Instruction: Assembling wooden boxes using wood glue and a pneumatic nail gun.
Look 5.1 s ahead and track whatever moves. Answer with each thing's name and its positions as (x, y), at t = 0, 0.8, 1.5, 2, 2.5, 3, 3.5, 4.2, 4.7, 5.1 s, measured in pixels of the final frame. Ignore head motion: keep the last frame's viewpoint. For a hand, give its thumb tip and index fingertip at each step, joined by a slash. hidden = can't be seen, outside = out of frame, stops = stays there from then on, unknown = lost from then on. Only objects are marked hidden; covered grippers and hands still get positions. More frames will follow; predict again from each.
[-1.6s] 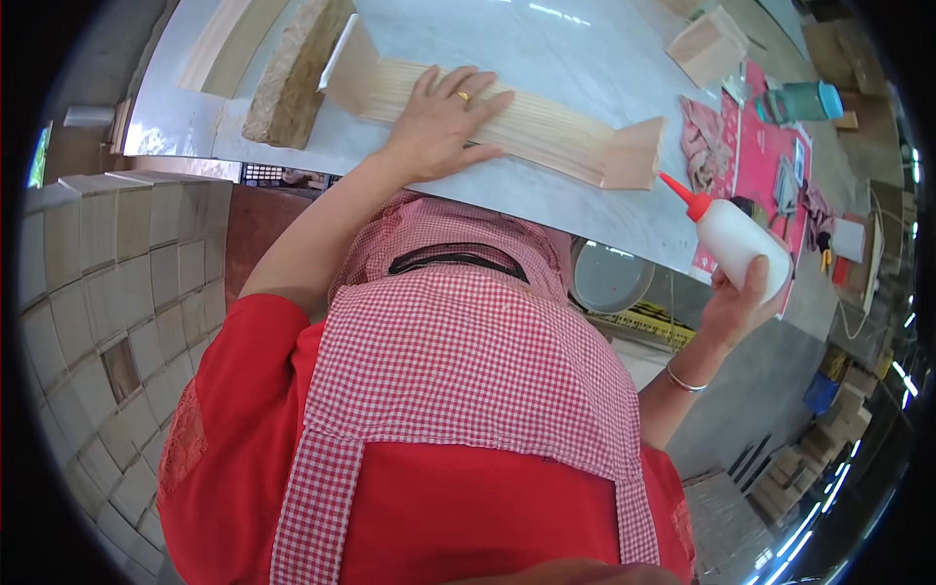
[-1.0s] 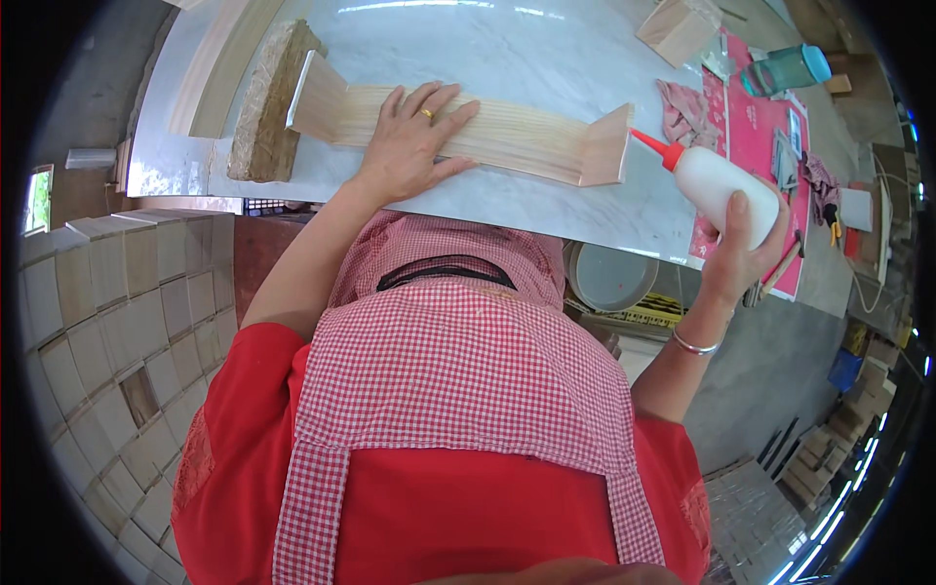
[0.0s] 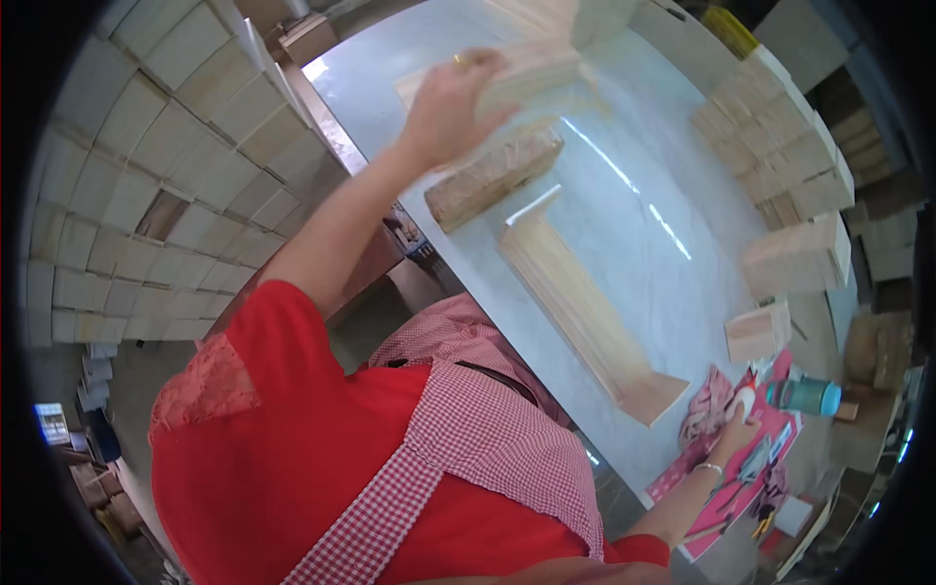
wooden box frame: (582, 310) (582, 310) (582, 310) (582, 310) (592, 324) (584, 347) (576, 343) (499, 244) (502, 259) (506, 264)
long pale wooden side panel: (497, 67) (500, 51) (635, 331) (649, 347) (614, 313) (622, 322) (625, 321) (628, 326) (626, 327) (618, 319)
left hand: (514, 125)/(506, 79) (449, 64)/(458, 51) (631, 403)/(712, 375) (633, 409)/(704, 372) (617, 392)/(678, 347) (624, 400)/(684, 361) stops
right hand: (742, 404)/(746, 418) (752, 413)/(758, 407) (678, 393)/(673, 376) (674, 441)/(698, 425) (608, 401)/(669, 365) (603, 396)/(662, 360) (604, 395)/(664, 360) (606, 405)/(663, 390) (617, 405)/(644, 405) (619, 408)/(643, 406)

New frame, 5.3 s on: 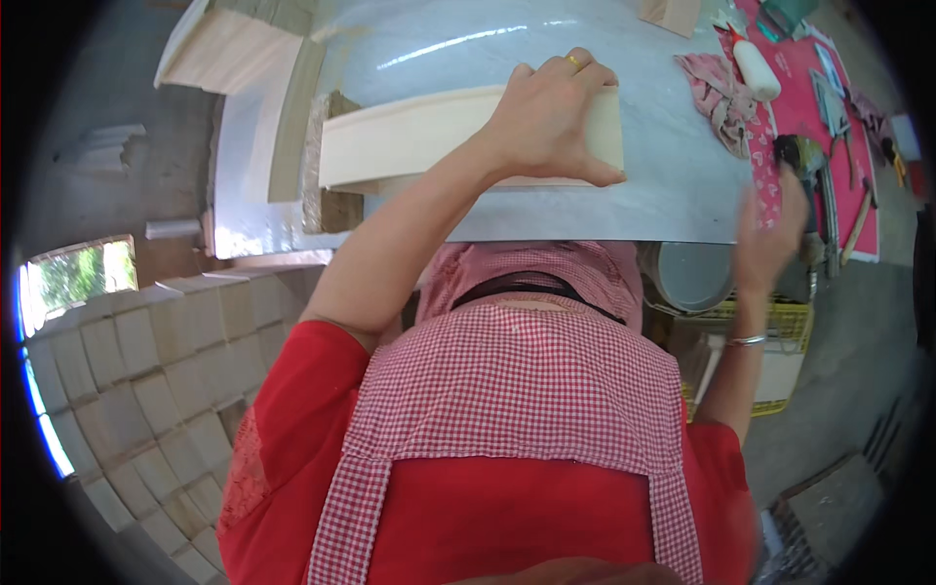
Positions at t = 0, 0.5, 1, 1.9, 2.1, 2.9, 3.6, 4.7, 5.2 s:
wooden box frame: (490, 175) (459, 175) (453, 174) (450, 172) (451, 170) (438, 175) (588, 158) (483, 177) (480, 179)
long pale wooden side panel: (471, 129) (462, 119) (462, 117) (464, 121) (465, 120) (455, 126) (612, 115) (544, 131) (545, 137)
pneumatic nail gun: (804, 178) (809, 162) (772, 170) (745, 142) (737, 77) (727, 63) (839, 164) (643, 50) (631, 44)
left hand: (609, 171)/(604, 83) (613, 166)/(614, 84) (616, 170)/(616, 81) (619, 170)/(606, 88) (622, 165)/(595, 88) (625, 178)/(606, 107) (609, 175)/(589, 128) (514, 180)/(481, 89) (469, 117)/(506, 96)
right hand: (754, 188)/(785, 167) (810, 196)/(822, 183) (771, 213)/(778, 163) (753, 176)/(748, 123) (744, 131)/(740, 88) (727, 94)/(731, 68) (830, 228)/(847, 191) (668, 115)/(635, 51) (655, 111)/(630, 49)

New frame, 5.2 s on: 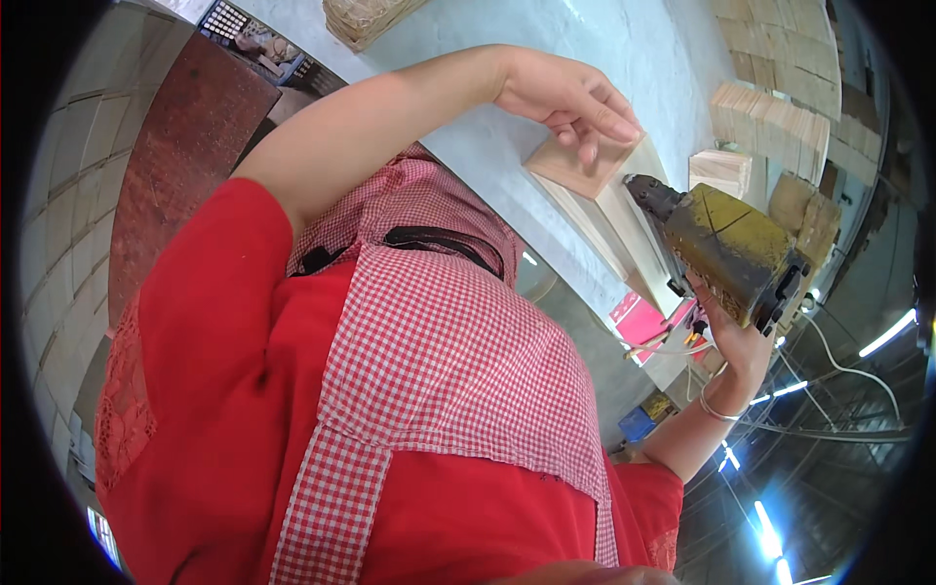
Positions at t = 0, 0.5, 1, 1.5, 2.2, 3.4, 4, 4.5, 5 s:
wooden box frame: (614, 219) (613, 219) (613, 221) (619, 223) (621, 225) (630, 201) (631, 204) (629, 203) (616, 187)
long pale wooden side panel: (642, 219) (642, 222) (642, 220) (644, 219) (647, 221) (664, 193) (661, 203) (660, 200) (645, 177)
pneumatic nail gun: (724, 252) (724, 253) (727, 249) (724, 248) (750, 214) (737, 232) (731, 221) (729, 212) (766, 300)
left hand: (631, 144)/(633, 137) (636, 142)/(618, 145) (634, 143)/(627, 148) (584, 206)/(641, 129) (580, 206)/(637, 132) (583, 156)/(606, 127) (600, 143)/(596, 141) (596, 148)/(596, 138) (573, 135)/(565, 116)
right hand: (695, 286)/(722, 255) (695, 291)/(717, 263) (694, 284)/(715, 259) (697, 281)/(711, 260) (715, 249)/(745, 223) (702, 263)/(734, 230) (700, 247)/(732, 215) (699, 240)/(723, 208) (741, 299)/(747, 298)

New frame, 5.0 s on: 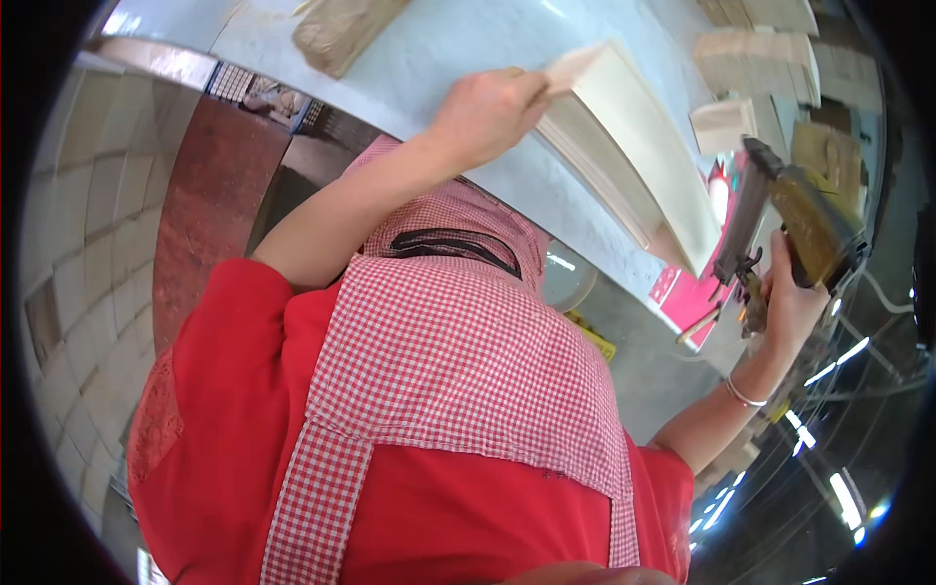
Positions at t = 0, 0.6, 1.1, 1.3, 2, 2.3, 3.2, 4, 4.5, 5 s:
white glue bottle with red nozzle: (718, 195) (718, 195) (718, 195) (712, 190) (677, 167) (576, 117) (591, 52) (653, 90) (699, 173) (717, 220)
wooden box frame: (626, 164) (570, 110) (548, 101) stops
long pale wooden side panel: (655, 149) (587, 77) (568, 62) stops
pneumatic nail gun: (793, 222) (702, 277) (701, 284) stops
left hand: (550, 108)/(539, 94) (509, 26)/(480, 22) (481, 58)/(479, 3) (530, 152)/(571, 119) (537, 185)/(573, 167) (531, 187)/(575, 173) (534, 185)/(577, 176) (532, 183)/(575, 170) (528, 180)/(570, 165) unknown
right hand: (772, 237)/(780, 237) (675, 291)/(701, 283) (707, 230)/(730, 235) (698, 189)/(720, 200) (690, 181)/(699, 174) (583, 126)/(626, 99) (587, 51)/(628, 46) (656, 84)/(682, 90) (703, 170)/(722, 178) (722, 217)/(733, 227)

